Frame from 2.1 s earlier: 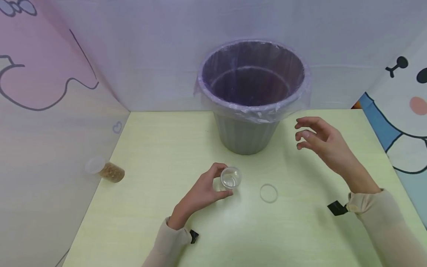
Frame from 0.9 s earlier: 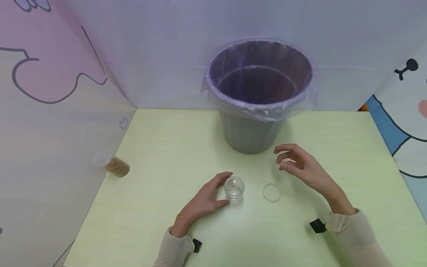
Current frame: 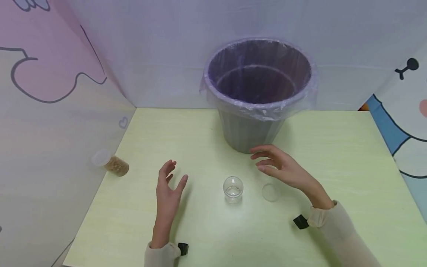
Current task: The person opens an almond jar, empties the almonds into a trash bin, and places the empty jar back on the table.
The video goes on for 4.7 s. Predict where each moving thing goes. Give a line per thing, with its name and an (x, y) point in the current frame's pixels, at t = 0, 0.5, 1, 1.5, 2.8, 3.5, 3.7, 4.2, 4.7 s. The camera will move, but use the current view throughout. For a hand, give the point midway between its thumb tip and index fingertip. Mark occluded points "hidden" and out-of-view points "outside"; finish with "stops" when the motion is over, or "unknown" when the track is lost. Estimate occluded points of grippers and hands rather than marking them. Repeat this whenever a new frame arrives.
lidded jar of almonds: (111, 163) (111, 163) (111, 163) (111, 163) (110, 160) (114, 158) (115, 158) (118, 158) (128, 157)
left hand: (178, 168) (151, 170) (130, 175) (118, 173) (106, 160) (110, 153) (111, 153) (116, 153) (128, 154)
right hand: (255, 159) (237, 157) (221, 152) (212, 151) (202, 151) (195, 149) (192, 149) (186, 149) (183, 148)

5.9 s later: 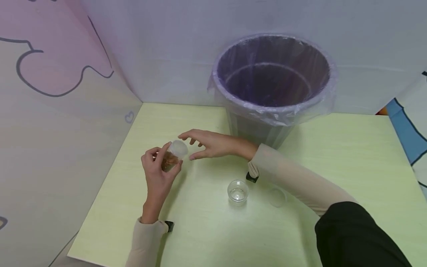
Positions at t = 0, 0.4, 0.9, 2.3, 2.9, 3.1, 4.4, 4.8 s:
lidded jar of almonds: (173, 155) (187, 154) (195, 153) (230, 154) (237, 153) (237, 154) (240, 157) (239, 157)
left hand: (175, 152) (188, 152) (196, 151) (232, 155) (237, 155) (238, 156) (242, 159) (241, 159)
right hand: (183, 148) (189, 150) (198, 150) (242, 153) (247, 151) (247, 152) (252, 154) (249, 155)

